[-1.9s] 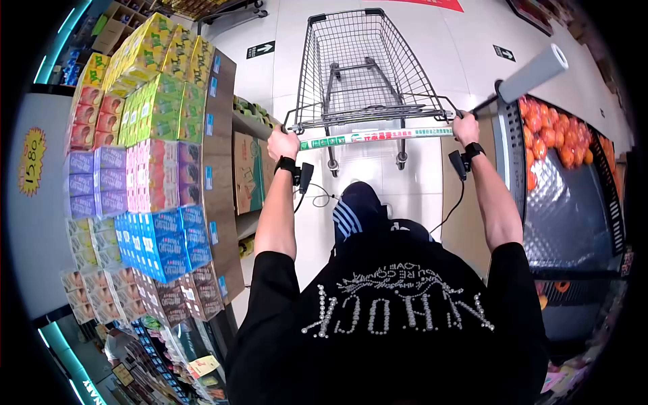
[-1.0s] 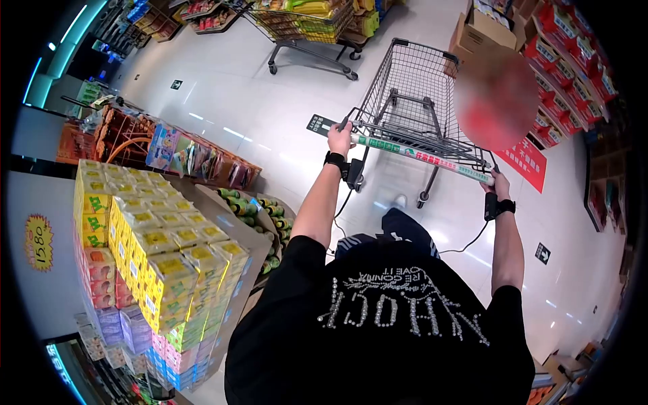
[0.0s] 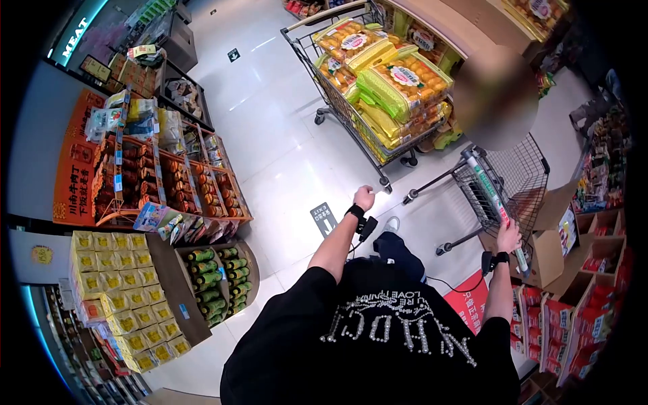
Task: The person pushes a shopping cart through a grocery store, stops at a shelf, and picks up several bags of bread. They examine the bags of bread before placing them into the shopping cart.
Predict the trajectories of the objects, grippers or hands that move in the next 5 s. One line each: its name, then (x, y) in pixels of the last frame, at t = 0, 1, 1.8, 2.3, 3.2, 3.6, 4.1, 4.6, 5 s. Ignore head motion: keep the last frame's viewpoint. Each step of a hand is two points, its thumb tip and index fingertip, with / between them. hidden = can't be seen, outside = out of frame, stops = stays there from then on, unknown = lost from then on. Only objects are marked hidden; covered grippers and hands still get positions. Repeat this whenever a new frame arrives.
empty wire shopping cart: (498, 192) (515, 107) hidden hidden hidden hidden hidden hidden hidden
shopping cart loaded with bread bags: (370, 96) (369, 101) (362, 94) (367, 85) (352, 79) (338, 63) (323, 42) (308, 25) (308, 25)
green-edged bag of bread: (405, 83) (405, 83) (405, 83) (405, 83) (405, 83) (405, 83) (361, 9) outside outside
left hand: (372, 192)/(370, 187) (302, 47)/(294, 56) (295, 37)/(298, 39) (299, 34)/(297, 35) (278, 47)/(277, 46) (268, 51)/(269, 56) (310, 46)/(314, 49) (330, 17)/(332, 17) (335, 16)/(330, 18)
right hand: (504, 217)/(511, 217) (408, 158)/(411, 160) (376, 146)/(383, 157) (377, 149)/(376, 155) (369, 122)/(370, 124) (384, 95)/(384, 96) (389, 40)/(391, 46) (364, 25)/(369, 31) (363, 16)/(368, 19)

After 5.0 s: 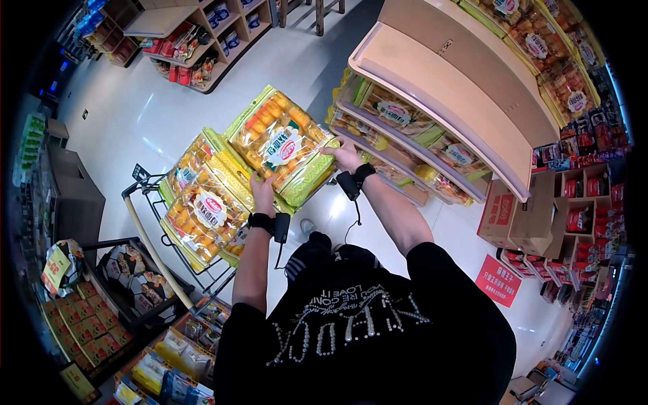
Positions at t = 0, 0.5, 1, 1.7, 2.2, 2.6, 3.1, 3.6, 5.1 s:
green-edged bag of bread: (280, 144) (363, 140) (450, 186) (441, 153) (431, 113) (444, 103) (449, 104) (496, 73) (495, 3)
left hand: (272, 173)/(259, 168) (299, 126)/(276, 122) (392, 156)/(394, 160) (390, 175)/(389, 167) (373, 116)/(378, 114) (392, 95)/(399, 99) (399, 97)/(405, 100) (462, 57)/(458, 63) (456, 5)/outside
right hand: (321, 149)/(326, 142) (406, 137)/(408, 120) (481, 166)/(491, 153) (451, 165)/(455, 148) (454, 131)/(458, 117) (473, 123)/(473, 113) (480, 127)/(477, 117) (519, 95)/(522, 87) (509, 54)/(521, 48)

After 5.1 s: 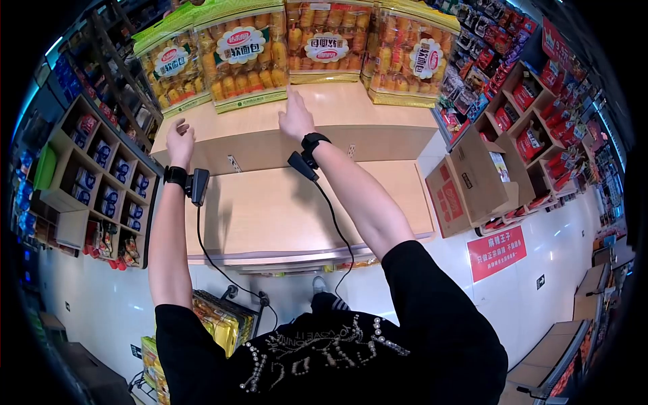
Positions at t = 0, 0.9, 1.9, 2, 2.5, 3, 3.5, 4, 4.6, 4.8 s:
shopping cart loaded with bread bags: (202, 339) (188, 380) (214, 378) (219, 377) (259, 396) (285, 403) outside (325, 397) (352, 384) (353, 361)
left hand: (190, 127)/(184, 118) (243, 343)/(231, 330) (278, 361)/(268, 356) (284, 363)/(274, 358) (336, 388)/(336, 383) outside outside outside outside/(301, 395) (308, 388)/(306, 374)
right hand: (283, 111)/(293, 84) (303, 328)/(300, 315) (354, 357)/(353, 351) (356, 358)/(355, 352) (373, 373)/(370, 368) (366, 391)/(369, 386) (387, 402)/(387, 398) outside outside outside

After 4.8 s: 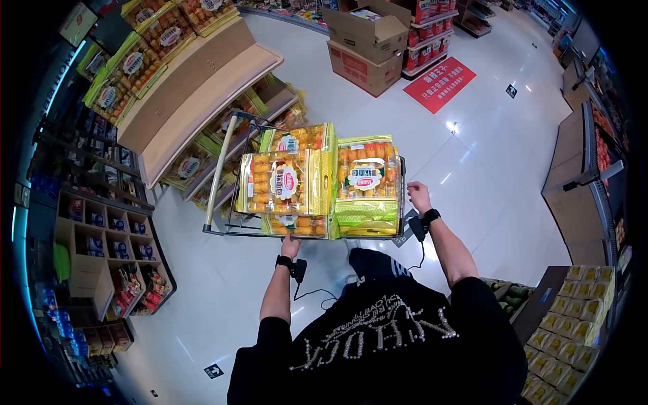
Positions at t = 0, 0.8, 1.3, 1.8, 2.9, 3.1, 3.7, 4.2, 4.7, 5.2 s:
shopping cart loaded with bread bags: (314, 187) (313, 182) (315, 180) (320, 177) (327, 157) (329, 157) (327, 170) (349, 178) (357, 175) (360, 170)
yellow-edged bag of bread: (285, 182) (279, 158) (284, 159) hidden (297, 148) (297, 148) (297, 148) (297, 148) (333, 152) (344, 147)
left hand: (296, 239)/(288, 228) (254, 219)/(239, 218) (245, 208)/(250, 213) (253, 206)/(256, 211) (247, 185)/(236, 170) (251, 185)/(240, 172) (238, 188)/(230, 175) (248, 172)/(243, 156) (275, 161)/(276, 158) (302, 141)/(297, 134)
right hand: (409, 185)/(407, 183) (299, 149)/(306, 141) (304, 149)/(312, 139) unknown

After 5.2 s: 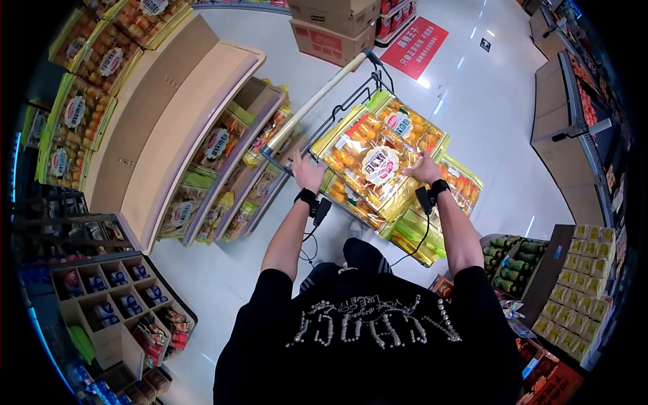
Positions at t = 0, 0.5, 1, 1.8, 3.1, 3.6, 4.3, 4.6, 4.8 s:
shopping cart loaded with bread bags: (380, 172) (385, 151) stops
yellow-edged bag of bread: (377, 163) (369, 173) (291, 244) (223, 178) (190, 72) (174, 70) (112, 55) stops
left hand: (321, 162)/(312, 153) (350, 179)/(351, 180) (283, 222)/(262, 189) (191, 185)/(199, 177) (140, 90)/(157, 77) (150, 82)/(148, 81) (105, 79)/(91, 82) (105, 80)/(98, 84) (107, 83)/(101, 87)
right hand: (404, 171)/(423, 153) (405, 180)/(417, 167) (322, 228)/(321, 205) (261, 187)/(270, 173) (222, 49)/(220, 51) (190, 49)/(197, 46) (130, 45)/(132, 29) (131, 43)/(126, 31) (137, 44)/(131, 34)

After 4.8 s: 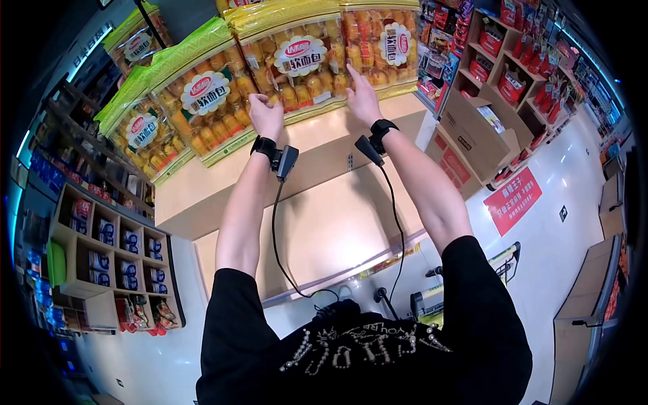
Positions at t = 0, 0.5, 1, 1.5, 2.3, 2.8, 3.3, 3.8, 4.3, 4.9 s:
green-edged bag of bread: (451, 346) (451, 346) (451, 346) (451, 346) (451, 346) (451, 346) (451, 346) (447, 347) (450, 348) (489, 329)
left hand: (278, 100)/(266, 97) (447, 222)/(444, 215) (471, 316)/(471, 309) (452, 286)/(450, 280) (370, 271)/(371, 266) (371, 280)/(372, 275) (449, 302)/(450, 300) (445, 327)/(443, 313) (454, 325)/(448, 323) (502, 303)/(494, 292)
right hand: (351, 88)/(353, 65) (472, 244)/(472, 237) (472, 334)/(474, 331) (462, 300)/(465, 295) (360, 297)/(357, 295) (348, 321)/(345, 319) (405, 333)/(399, 329) (464, 373)/(464, 371) (466, 362)/(465, 366) (500, 350)/(496, 342)

